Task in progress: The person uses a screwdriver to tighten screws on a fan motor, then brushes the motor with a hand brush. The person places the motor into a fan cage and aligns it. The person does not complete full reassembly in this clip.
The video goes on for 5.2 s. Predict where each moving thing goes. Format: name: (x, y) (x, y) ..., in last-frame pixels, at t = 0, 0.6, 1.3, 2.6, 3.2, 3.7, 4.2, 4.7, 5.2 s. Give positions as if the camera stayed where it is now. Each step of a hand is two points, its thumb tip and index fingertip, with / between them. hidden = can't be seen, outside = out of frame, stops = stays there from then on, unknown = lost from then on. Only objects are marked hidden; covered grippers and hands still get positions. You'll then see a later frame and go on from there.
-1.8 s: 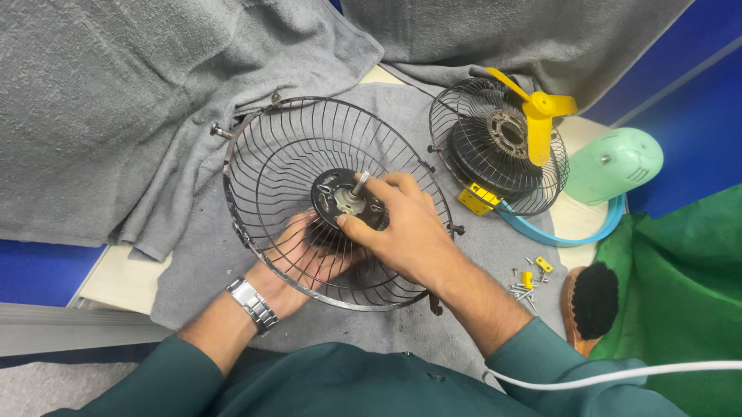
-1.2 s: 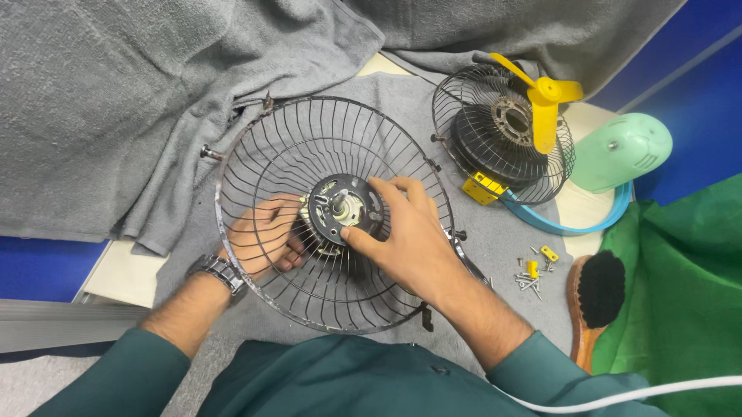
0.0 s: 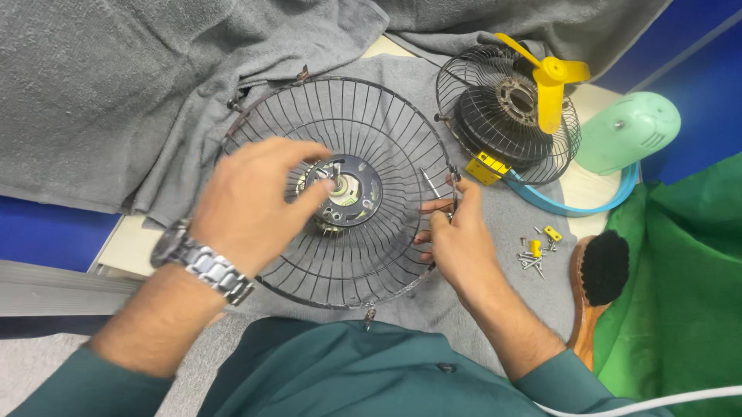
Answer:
large black wire fan cage: (341, 192) (334, 195) (321, 193) (326, 198) (325, 196) stops
fan motor with metal shaft: (339, 197) (337, 200) (324, 200) (331, 197) stops
left hand: (324, 187)/(319, 156) (330, 198)/(325, 173) (318, 189)/(313, 164) (322, 241)/(320, 159) (314, 227)/(313, 159) (297, 212)/(296, 164) (288, 192)/(294, 159) (312, 217)/(299, 156) (304, 207)/(317, 149)
right hand: (437, 214)/(452, 181) (339, 239)/(364, 163) (333, 237)/(355, 165) (346, 243)/(360, 163) (345, 238)/(365, 166) (359, 231)/(370, 176) (363, 226)/(378, 189) (355, 232)/(370, 170) (361, 236)/(371, 176)

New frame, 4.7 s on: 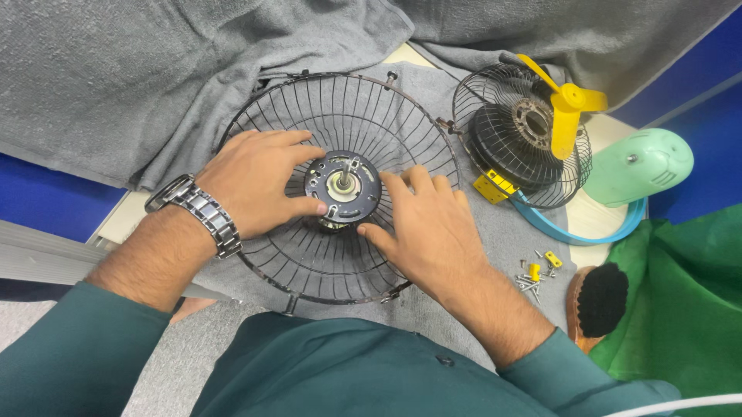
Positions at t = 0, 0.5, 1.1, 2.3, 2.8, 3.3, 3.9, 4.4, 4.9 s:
large black wire fan cage: (340, 188) (343, 189) (348, 188) (348, 184) (347, 183) (350, 182) stops
left hand: (323, 212)/(318, 151) (316, 201)/(336, 146) (320, 192)/(323, 150) (314, 180)/(327, 145) (313, 177)/(324, 141) (319, 178)/(331, 142) (322, 175)/(335, 140) stops
right hand: (363, 232)/(386, 173) (369, 237)/(386, 178) (373, 234)/(380, 173) (369, 230)/(382, 171) (367, 230)/(380, 172) (366, 233)/(381, 187) (366, 233)/(385, 187) stops

